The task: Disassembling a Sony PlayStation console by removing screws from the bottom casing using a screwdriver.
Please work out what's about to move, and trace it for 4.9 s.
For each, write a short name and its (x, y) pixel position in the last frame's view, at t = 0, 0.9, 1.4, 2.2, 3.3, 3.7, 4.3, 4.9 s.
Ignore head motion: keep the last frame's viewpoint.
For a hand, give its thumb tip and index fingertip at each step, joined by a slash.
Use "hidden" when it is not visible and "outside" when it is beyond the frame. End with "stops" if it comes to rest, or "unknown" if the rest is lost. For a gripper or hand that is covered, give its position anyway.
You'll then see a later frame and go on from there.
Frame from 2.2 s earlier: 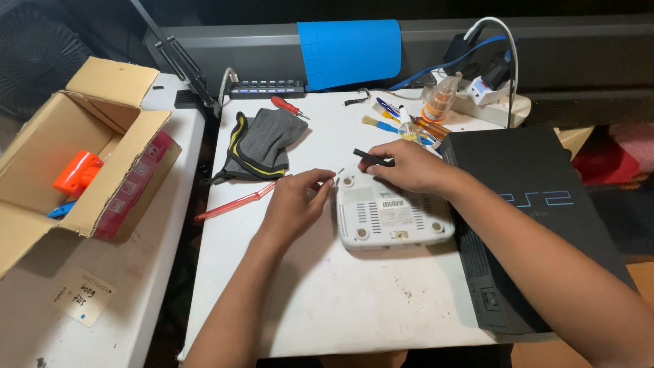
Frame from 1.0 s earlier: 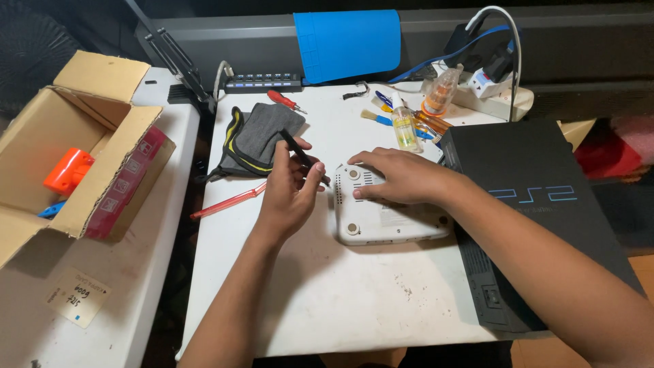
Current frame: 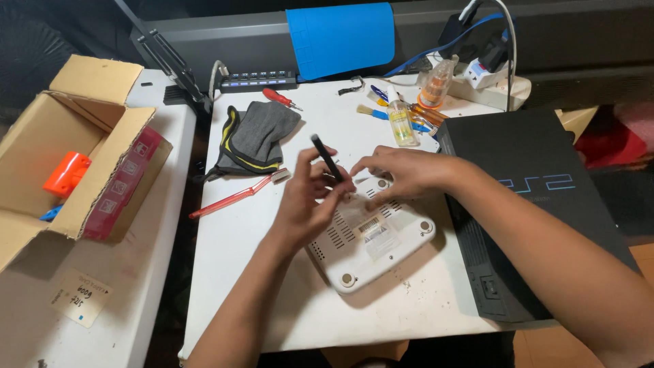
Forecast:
black precision screwdriver: (329, 162) (315, 150) (342, 167) (349, 164) (366, 160) (370, 159) (366, 158) (355, 167)
left hand: (349, 185)/(335, 154) (336, 170)/(325, 150) (356, 188)/(356, 168) (356, 185)/(361, 163) (369, 181)/(365, 170) (368, 176)/(368, 178) (370, 178)/(366, 178) (367, 175)/(356, 180)
right hand: (368, 210)/(359, 176) (374, 182)/(365, 165) (373, 199)/(357, 191) (375, 199)/(359, 193) (360, 156)/(351, 148) (359, 160)/(371, 146) (358, 164)/(355, 150) (356, 178)/(349, 166)

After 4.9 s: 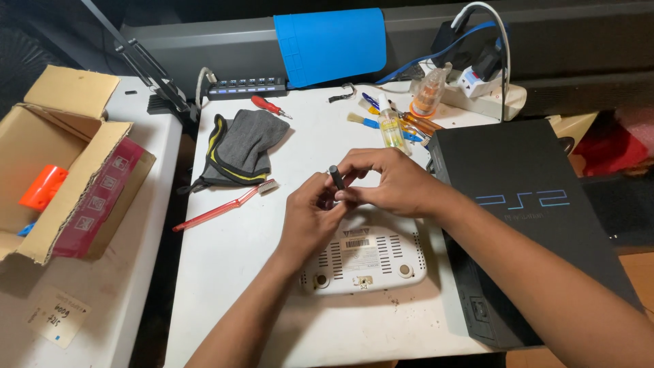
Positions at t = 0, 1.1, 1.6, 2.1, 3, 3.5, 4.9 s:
black precision screwdriver: (339, 183) (348, 177) (354, 173) (355, 167) (362, 157) (341, 171) (304, 174)
left hand: (352, 191)/(341, 196) (351, 200)/(352, 196) (351, 198)/(353, 191) (350, 204)/(352, 198) (318, 193)/(320, 186) (341, 199)/(340, 174) (312, 194)/(308, 173)
right hand: (340, 196)/(332, 184) (343, 194)/(338, 181) (346, 188)/(335, 172) (356, 172)/(344, 149) (352, 162)/(344, 135) (333, 186)/(337, 168) (347, 235)/(333, 202)

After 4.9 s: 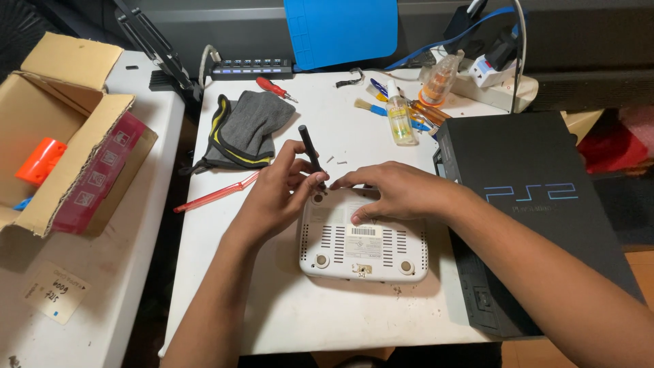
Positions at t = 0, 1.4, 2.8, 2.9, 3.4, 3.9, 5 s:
black precision screwdriver: (312, 156) (324, 161) (319, 163) (320, 164) (323, 165) stops
left hand: (319, 177)/(316, 156) (338, 179)/(335, 162) (323, 174)/(313, 134) (325, 176)/(316, 136) (330, 171)/(323, 137) (331, 174)/(322, 143) (332, 173)/(323, 149)
right hand: (354, 221)/(339, 187) (351, 212)/(340, 188) (350, 214)/(336, 191) (350, 212)/(337, 190) (348, 213)/(337, 191) (349, 215)/(334, 193) (346, 211)/(330, 200)

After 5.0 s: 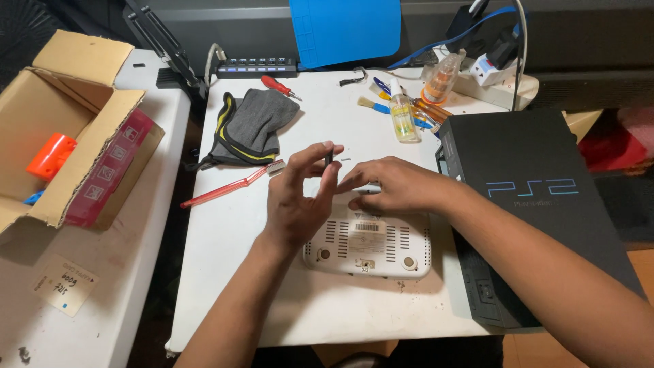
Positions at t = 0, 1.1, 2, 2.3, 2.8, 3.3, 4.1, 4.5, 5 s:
black precision screwdriver: (329, 163) (325, 166) (323, 167) (329, 163) (324, 164) (317, 158) (284, 140) (323, 171) (315, 177)
left hand: (338, 167)/(330, 143) (338, 165)/(315, 147) (338, 165)/(317, 142) (337, 169)/(326, 138) (340, 170)/(316, 137) (332, 164)/(308, 130) (294, 145)/(272, 112) (325, 177)/(342, 149) (320, 184)/(335, 162)
right hand: (351, 206)/(335, 195) (349, 200)/(335, 191) (348, 199)/(335, 187) (348, 198)/(339, 187) (347, 198)/(343, 189) (341, 199)/(342, 189) (340, 179)/(346, 176) (364, 174)/(362, 173) (376, 298)/(325, 195)

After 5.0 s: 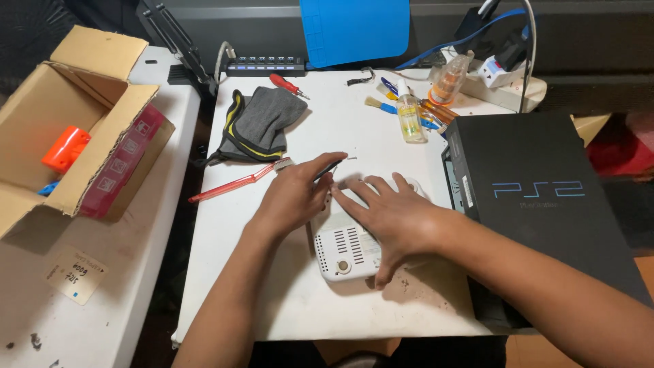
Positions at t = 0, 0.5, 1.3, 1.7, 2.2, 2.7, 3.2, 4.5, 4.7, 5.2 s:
white PlayStation console body: (366, 233) (361, 234) (346, 214) (350, 231) (377, 245) (387, 309) (369, 331) outside stops
white console top cover: hidden hidden (331, 194) (362, 218) (376, 230) (373, 252) (358, 243) (350, 237) (353, 233) (350, 246)
black precision screwdriver: (325, 172) (299, 195) (260, 230) stops
left hand: (328, 179)/(344, 158) (303, 197)/(312, 196) (312, 196)/(311, 179) (359, 203)/(346, 152) (379, 289)/(383, 204) (347, 311)/(361, 239) (328, 269)/(306, 224) (297, 264)/(276, 222) (296, 263)/(273, 224) (280, 265)/(269, 235)
right hand: (381, 293)/(333, 191) (381, 291)/(320, 203) (377, 233)/(370, 182) (408, 223)/(400, 201) (395, 273)/(414, 234) (426, 312)/(418, 278) (411, 242)/(419, 209) (426, 252)/(447, 212) (424, 242)/(441, 212) (428, 251)/(436, 230)

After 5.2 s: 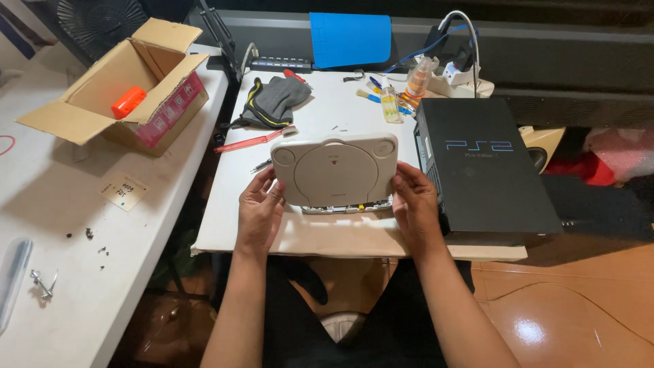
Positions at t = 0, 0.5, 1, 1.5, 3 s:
right hand: (393, 178)/(399, 162) (391, 179)/(395, 165) (364, 194)/(387, 157) (360, 193)/(361, 187) (371, 195)/(368, 180)

